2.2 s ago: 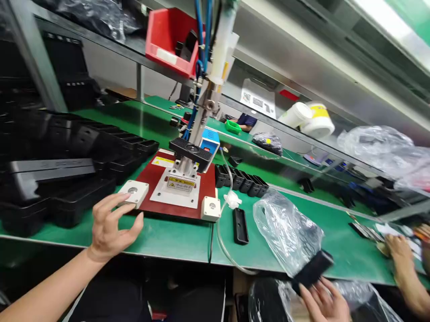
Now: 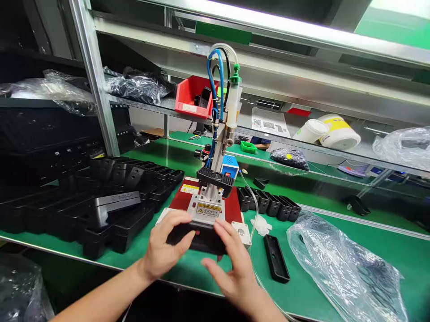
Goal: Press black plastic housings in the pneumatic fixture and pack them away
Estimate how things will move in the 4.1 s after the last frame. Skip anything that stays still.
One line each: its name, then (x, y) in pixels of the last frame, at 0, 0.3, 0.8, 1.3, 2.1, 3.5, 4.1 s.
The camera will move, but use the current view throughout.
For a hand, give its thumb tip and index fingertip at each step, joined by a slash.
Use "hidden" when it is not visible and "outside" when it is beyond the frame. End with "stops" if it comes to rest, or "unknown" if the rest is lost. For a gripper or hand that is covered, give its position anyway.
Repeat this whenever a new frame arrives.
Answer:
black plastic housing shell: (198, 237) (217, 175) (220, 175) (219, 175) (216, 174) (218, 174) (225, 204)
black L-shaped ribbed plastic cover: (215, 178) hidden hidden hidden hidden (217, 179) (222, 212)
left hand: (192, 230)/(193, 221) (207, 164)/(209, 165) (212, 160)/(216, 165) (213, 162)/(218, 167) (207, 165)/(217, 167) (205, 160)/(207, 162) (217, 212)/(208, 183)
right hand: (211, 257)/(217, 225) (220, 187)/(225, 168) (225, 177)/(227, 167) (223, 179)/(226, 169) (226, 171)/(220, 167) (237, 166)/(228, 167) (253, 198)/(241, 193)

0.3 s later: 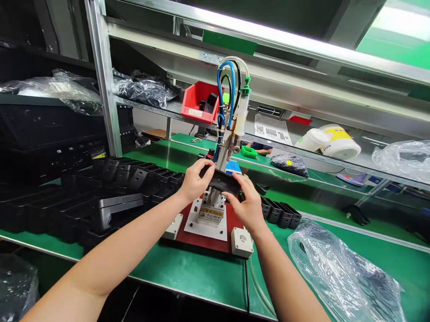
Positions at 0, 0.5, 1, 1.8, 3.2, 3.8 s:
black plastic housing shell: (222, 181) (224, 180) (224, 181) (220, 179) (222, 179) (230, 210)
black L-shaped ribbed plastic cover: hidden hidden hidden hidden (221, 184) (227, 218)
left hand: (213, 169)/(214, 170) (217, 165)/(220, 170) (217, 167)/(222, 172) (212, 170)/(221, 172) (210, 165)/(212, 167) (223, 219)/(214, 189)
right hand: (225, 193)/(231, 174) (230, 182)/(231, 173) (228, 185)/(231, 174) (231, 177)/(224, 172) (241, 173)/(232, 173) (257, 205)/(245, 200)

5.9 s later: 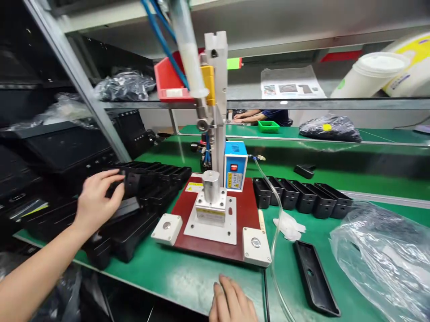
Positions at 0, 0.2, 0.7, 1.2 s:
black L-shaped ribbed plastic cover: (124, 207) (124, 207) (124, 211) (109, 221)
left hand: (122, 185)/(122, 179) (51, 232)/(52, 224) (106, 225)/(94, 216) (98, 228)/(101, 217)

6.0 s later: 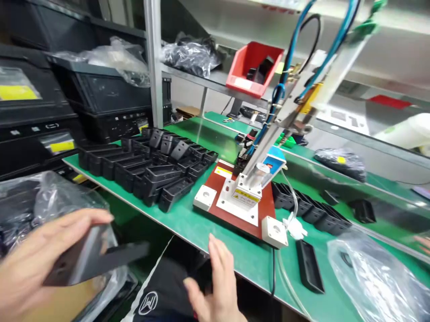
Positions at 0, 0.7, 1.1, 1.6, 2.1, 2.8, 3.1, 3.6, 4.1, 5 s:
black L-shaped ribbed plastic cover: (94, 258) (272, 175) (269, 168) (265, 169) (259, 169) stops
black rubber O-ring: hidden hidden hidden hidden hidden hidden hidden hidden (345, 273) (340, 243)
left hand: (91, 216)/(102, 221) (260, 160)/(258, 164) (256, 155)/(255, 163) (253, 155)/(251, 165) (205, 205)/(208, 195) (206, 211)/(209, 199) stops
right hand: (194, 277)/(210, 245) (278, 185)/(285, 168) (275, 172)/(275, 162) (269, 172)/(269, 163) (283, 242)/(287, 231) (368, 292)/(358, 287) (351, 273)/(342, 265) (347, 269)/(347, 263) (348, 274)/(345, 267) (332, 236)/(329, 235)

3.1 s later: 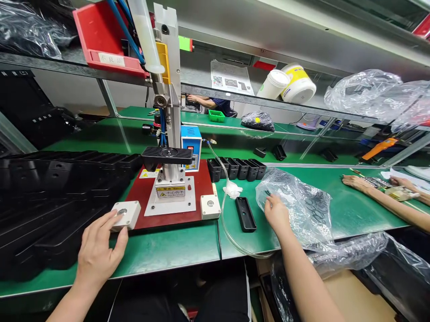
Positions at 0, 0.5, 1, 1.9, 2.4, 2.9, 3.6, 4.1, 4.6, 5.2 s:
black rubber O-ring: hidden hidden (269, 201) (248, 188) (177, 157) (158, 150) (165, 151) (170, 152) stops
left hand: (125, 229)/(122, 214) (126, 228)/(122, 215) (126, 227)/(122, 215) (124, 226)/(121, 214) (122, 226)/(120, 214) (121, 228)/(119, 214) (121, 227)/(119, 214) (127, 225)/(122, 209) (131, 222)/(124, 209) (133, 219)/(124, 209)
right hand: (267, 201)/(264, 198) (268, 198)/(268, 194) (269, 202)/(267, 198) (240, 187)/(240, 186) (179, 163)/(170, 163) (159, 149)/(154, 153) (152, 165)/(154, 144) (203, 203)/(197, 195) (207, 211)/(205, 206) (209, 209)/(207, 204)

